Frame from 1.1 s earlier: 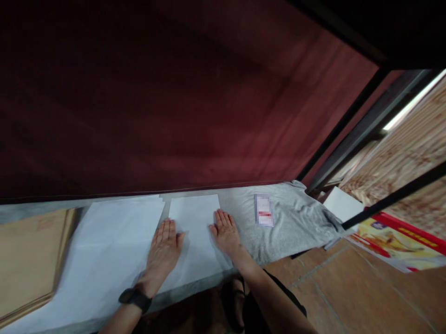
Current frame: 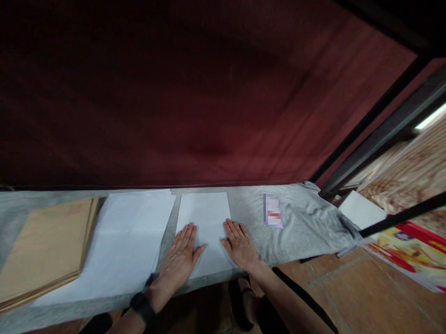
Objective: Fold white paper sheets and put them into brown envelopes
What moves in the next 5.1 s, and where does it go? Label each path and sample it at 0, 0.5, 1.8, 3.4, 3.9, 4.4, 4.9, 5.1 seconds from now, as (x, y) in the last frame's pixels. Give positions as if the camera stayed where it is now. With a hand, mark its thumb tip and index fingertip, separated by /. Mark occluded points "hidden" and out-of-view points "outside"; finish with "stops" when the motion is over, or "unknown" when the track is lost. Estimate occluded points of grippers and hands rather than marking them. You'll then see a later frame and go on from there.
white paper sheet: (205, 231) (203, 230) (203, 230) (201, 220) (201, 219) stops
left hand: (202, 248)/(197, 228) (213, 278)/(217, 250) (198, 264)/(199, 275) unknown
right hand: (224, 241)/(224, 225) (195, 230)/(191, 220) (234, 260)/(226, 253) (224, 212)/(227, 213) (224, 209)/(227, 208) (226, 210)/(229, 209) (208, 215)/(209, 204) (201, 221)/(202, 209)

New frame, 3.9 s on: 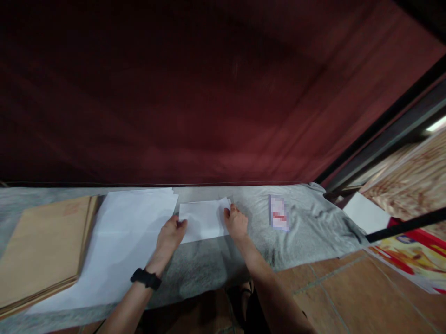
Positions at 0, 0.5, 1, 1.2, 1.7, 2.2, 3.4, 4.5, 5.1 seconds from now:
right hand: (228, 210)/(231, 209) (230, 211)/(233, 209) (212, 216)/(212, 205) (204, 222)/(205, 210) (210, 220)/(208, 207) (227, 212)/(230, 202) (221, 211)/(227, 201) (223, 210)/(229, 200) (208, 220)/(207, 209)

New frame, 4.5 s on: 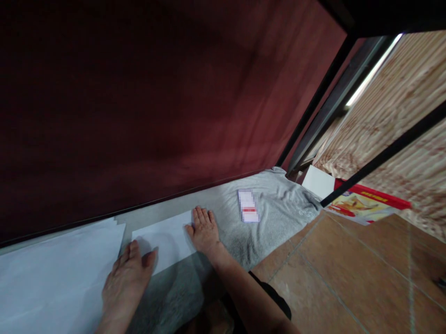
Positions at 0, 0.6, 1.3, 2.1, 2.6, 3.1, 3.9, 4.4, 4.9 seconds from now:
white paper sheet: (166, 243) (169, 244) (169, 244) (174, 216) (175, 246) (170, 250) (170, 249) (173, 248) (173, 251)
left hand: (151, 251)/(134, 244) (168, 256)/(169, 235) (146, 262)/(134, 249) (141, 245)/(140, 238) unknown
right hand: (187, 225)/(194, 210) (169, 244)/(168, 230) (186, 245)/(189, 224) (187, 225)/(181, 223) (212, 221)/(212, 214) (173, 259)/(171, 241) (189, 240)/(188, 224) (206, 232)/(203, 225) (192, 235)/(190, 225)

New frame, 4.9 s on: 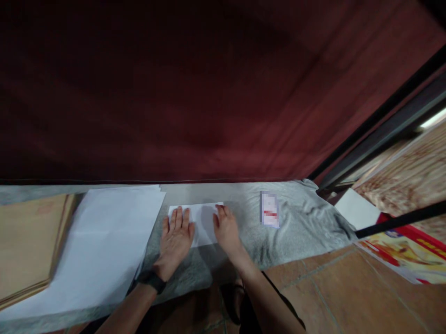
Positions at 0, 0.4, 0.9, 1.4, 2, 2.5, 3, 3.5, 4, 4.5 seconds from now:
white paper sheet: (197, 225) (195, 224) (195, 224) (196, 224) (196, 225) (199, 223) (209, 200) (197, 227) (209, 218) (213, 221)
left hand: (191, 225)/(186, 211) (197, 222)/(200, 208) (194, 222)/(185, 207) (195, 227)/(190, 209) (206, 223)/(204, 210) (186, 224)/(177, 211) (170, 212)/(167, 193) (193, 224)/(197, 215) (182, 205)/(170, 194) (215, 242)/(216, 222)
right hand: (215, 217)/(214, 208) (196, 228)/(196, 213) (207, 219)/(212, 206) (224, 220)/(226, 215) (225, 221)/(224, 219) (225, 219)/(224, 221) (226, 222)/(221, 222) (204, 253)/(196, 251) (232, 215)/(232, 217) (255, 211)/(257, 204)

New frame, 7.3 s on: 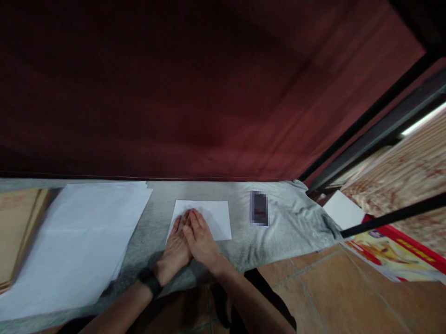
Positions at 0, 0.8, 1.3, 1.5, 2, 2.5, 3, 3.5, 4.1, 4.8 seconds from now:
white paper sheet: (200, 221) (201, 221) (202, 221) (202, 219) (203, 221) (192, 222) (191, 223) (193, 223) (194, 222) (184, 226)
left hand: (196, 235)/(201, 216) (182, 225)/(180, 208) (199, 227)/(197, 211) (196, 229)/(192, 212) (197, 230)/(196, 214) (197, 227)/(196, 212) (190, 226)/(192, 211) (176, 223)/(171, 208) (175, 221)/(168, 207) (175, 212)/(181, 205)
right hand: (189, 226)/(191, 211) (210, 220)/(216, 207) (214, 220)/(218, 207) (219, 218)/(225, 206) (226, 219)/(226, 218) (218, 217)/(215, 219) (195, 221)/(193, 210) (213, 217)/(218, 205) (218, 213)/(216, 216) (190, 250)/(185, 251)

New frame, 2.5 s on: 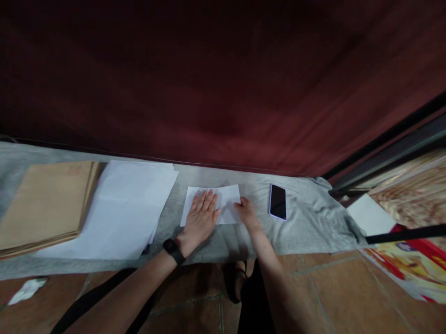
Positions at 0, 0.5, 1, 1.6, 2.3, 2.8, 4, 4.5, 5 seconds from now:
white paper sheet: (212, 205) (211, 206) (213, 207) (214, 205) (206, 207) (205, 217) (214, 204) (204, 209) (205, 206)
left hand: (218, 210)/(216, 196) (210, 208)/(212, 195) (198, 204)/(194, 190) (198, 202)/(191, 189) (200, 194)/(204, 188) (206, 224)/(217, 214) (187, 209)/(194, 198) (197, 211)/(197, 207) (196, 202)/(197, 198)
right hand: (236, 204)/(233, 205) (215, 204)/(214, 194) (231, 203)/(237, 193) (237, 200)/(235, 202) (211, 230)/(207, 229) (224, 242)/(211, 231) (230, 224)/(218, 209) (199, 236)/(196, 215) (214, 212)/(213, 199)

